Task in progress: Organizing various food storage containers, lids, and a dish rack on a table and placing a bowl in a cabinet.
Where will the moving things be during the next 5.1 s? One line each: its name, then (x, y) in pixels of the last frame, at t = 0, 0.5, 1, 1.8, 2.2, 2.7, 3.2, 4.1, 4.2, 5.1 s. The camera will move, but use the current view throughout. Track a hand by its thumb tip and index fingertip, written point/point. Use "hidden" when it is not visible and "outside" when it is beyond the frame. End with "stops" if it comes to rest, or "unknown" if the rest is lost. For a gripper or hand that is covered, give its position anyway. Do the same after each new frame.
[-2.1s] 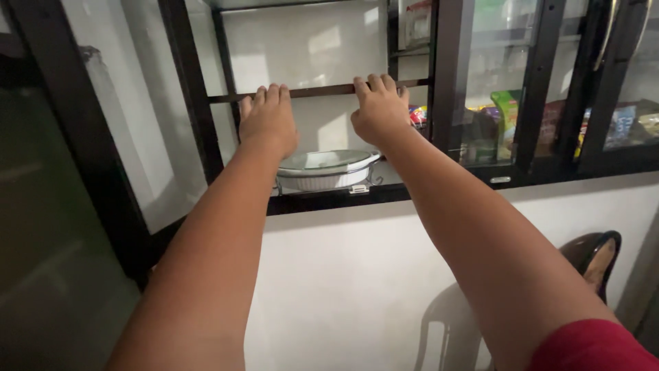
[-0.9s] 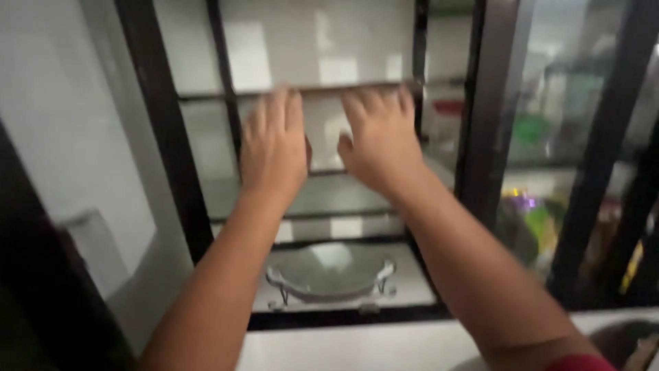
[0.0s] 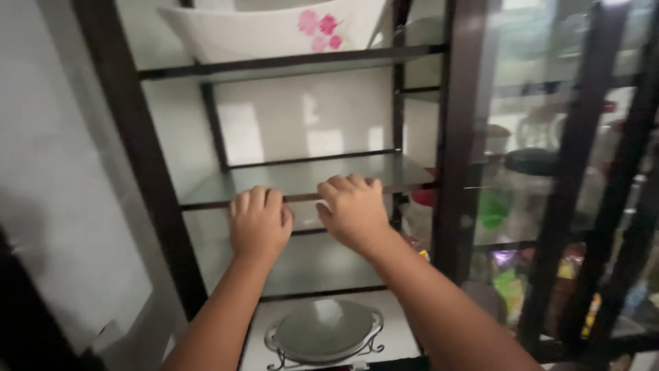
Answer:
white oval casserole dish with glass lid and wire stand: (323, 332) (323, 332) (323, 332) (323, 332) (283, 328) (297, 332) (300, 342) outside outside outside
left hand: (283, 208)/(278, 200) (282, 222)/(274, 188) (280, 308)/(271, 309) (244, 346)/(241, 349) (235, 340)/(226, 343) (257, 325)/(257, 341) (262, 328)/(256, 349) outside outside (171, 304)/(184, 303)
right hand: (322, 207)/(324, 192) (327, 222)/(323, 189) (339, 292)/(336, 282) (350, 318)/(353, 318) (356, 301)/(355, 310) (364, 305)/(369, 317) (376, 309)/(373, 318) (409, 344)/(402, 348) (411, 344)/(401, 346) (418, 251)/(404, 262)

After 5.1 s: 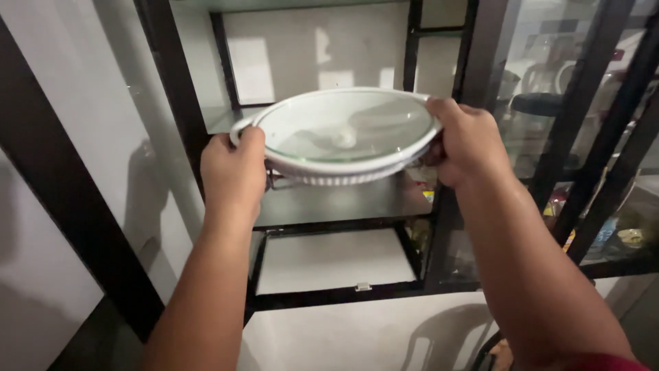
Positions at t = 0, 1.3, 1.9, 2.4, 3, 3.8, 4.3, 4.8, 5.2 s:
white oval casserole dish with glass lid and wire stand: (344, 137) (314, 84) (314, 93) (312, 92) (312, 94) (311, 91) (302, 64) (302, 64) hidden
left hand: (254, 131)/(257, 140) (252, 65)/(253, 85) (250, 74)/(249, 98) (244, 77)/(250, 101) (256, 70)/(235, 82) (278, 94)/(248, 82) (285, 146)/(263, 116) (269, 202)/(263, 191) (265, 212)/(260, 215)
right hand: (437, 98)/(424, 114) (375, 55)/(378, 68) (379, 60)/(382, 76) (377, 67)/(379, 75) (365, 59)/(383, 58) (349, 86)/(367, 67) (331, 134)/(334, 101) (311, 197)/(307, 182) (308, 212)/(303, 200)

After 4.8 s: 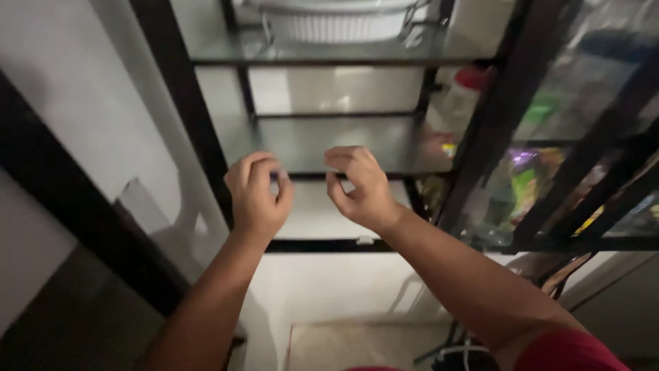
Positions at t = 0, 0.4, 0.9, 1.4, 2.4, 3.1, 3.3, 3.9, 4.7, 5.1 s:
left hand: (283, 175)/(276, 163) (277, 182)/(272, 186) (285, 183)/(279, 180) (287, 179)/(284, 175) (276, 211)/(273, 215) (256, 302)/(253, 312) (252, 322)/(249, 332) outside outside outside
right hand: (330, 176)/(328, 161) (324, 187)/(319, 174) (330, 182)/(327, 171) (341, 168)/(340, 163) (325, 212)/(323, 201) (298, 315)/(325, 277) (296, 344)/(326, 307) outside outside outside

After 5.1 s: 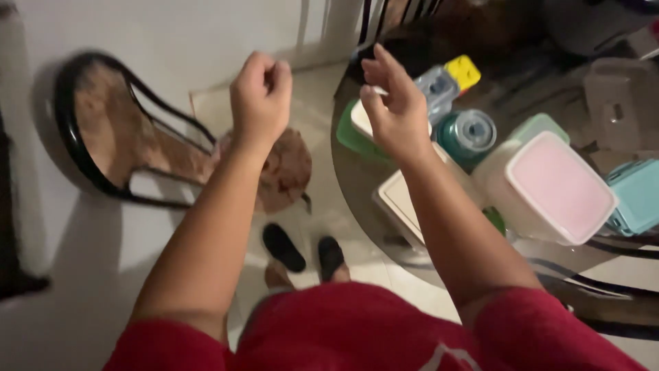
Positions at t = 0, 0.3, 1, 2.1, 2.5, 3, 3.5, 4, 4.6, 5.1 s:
beige square lid: (410, 201) (410, 201) (410, 201) (410, 201) (410, 201) (426, 237) (431, 232) (440, 171) (400, 168) (376, 180)
square container stack with light green lids: hidden hidden hidden hidden hidden hidden hidden (439, 244) (441, 232) (433, 231)
left hand: (281, 62)/(273, 78) (322, 117)/(311, 126) (401, 168)/(391, 167) (388, 178)/(376, 179) (420, 213)/(415, 210) (411, 231)/(394, 216) (417, 222)/(415, 220) (417, 156)/(410, 166) (390, 170)/(380, 161) (365, 182)/(353, 172)
right hand: (366, 90)/(379, 48) (390, 124)/(398, 90) (421, 182)/(421, 164) (422, 204)/(426, 199) (467, 255)/(470, 253) (452, 267)/(468, 268) (460, 269)/(459, 271) (488, 258)/(488, 253) (443, 256)/(455, 264) (433, 251)/(451, 261)

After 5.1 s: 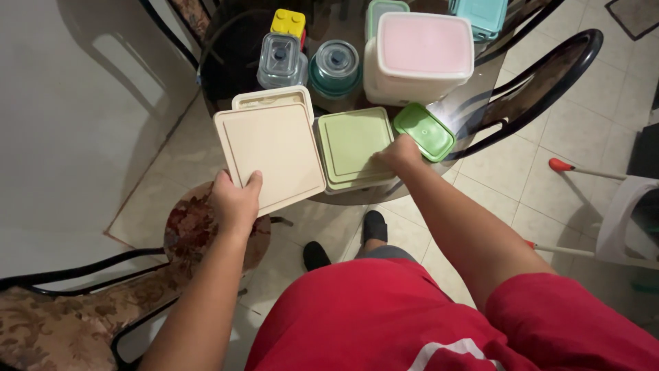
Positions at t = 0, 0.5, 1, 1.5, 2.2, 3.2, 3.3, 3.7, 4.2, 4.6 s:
beige square lid: (270, 159) (272, 162) (276, 163) (275, 163) (355, 150) (359, 151) (359, 153) (369, 138) stops
square container stack with light green lids: (356, 146) (355, 142) (357, 140) (379, 137) (458, 131) (450, 139) (447, 141) (444, 105) (376, 71) (225, 11)
left hand: (257, 172)/(244, 173) (261, 175)/(246, 178) (264, 177)/(248, 177) (262, 176)/(248, 177) (346, 155)/(333, 157) (348, 162)/(331, 163) (349, 163)/(331, 164) (410, 121)/(408, 118) (363, 102)/(362, 95) (222, 42)/(229, 41)
right hand: (374, 158)/(394, 151) (370, 152)/(386, 151) (378, 148)/(383, 152) (408, 145)/(406, 144) (492, 147)/(467, 139) (485, 144)/(460, 142) (481, 146)/(457, 145) (478, 112)/(450, 113) (432, 37)/(408, 44) (342, 20)/(335, 18)

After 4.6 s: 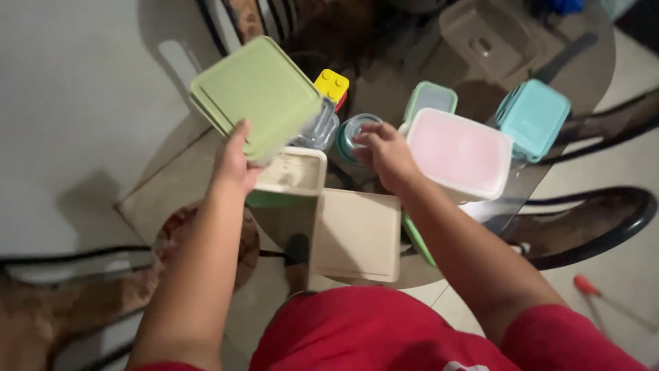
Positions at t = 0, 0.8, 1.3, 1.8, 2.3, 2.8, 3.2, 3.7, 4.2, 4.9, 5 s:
square container stack with light green lids: (257, 98) (242, 66) (260, 72) (268, 50) stops
yellow and blue toy-brick container: (331, 86) (331, 86) (334, 85) (359, 85) (391, 94) (398, 100) (404, 76) (388, 116) (388, 148) (389, 200) (400, 207)
red and blue toy-brick container: (341, 101) (341, 101) (341, 101) (341, 101) (341, 101) (341, 101) (341, 101) (362, 97) (364, 68) (346, 186) (346, 205)
left hand: (244, 123)/(256, 118) (236, 77)/(240, 83) (253, 88)/(246, 84) (253, 69)/(229, 60) (313, 47)/(308, 49) (284, 88)/(276, 97) (296, 79)/(288, 87) (367, 60)/(356, 41) (366, 63)/(357, 36) (361, 186)/(343, 150) (364, 211)/(345, 174)
right hand: (365, 136)/(361, 129) (336, 67)/(351, 61) (309, 60)/(336, 69) (332, 57)/(353, 57) (384, 73)/(398, 68) (395, 87)/(406, 84) (403, 67)/(414, 61) (391, 90)/(405, 79) (390, 122)/(406, 109) (400, 189)/(411, 187) (416, 200)/(421, 202)

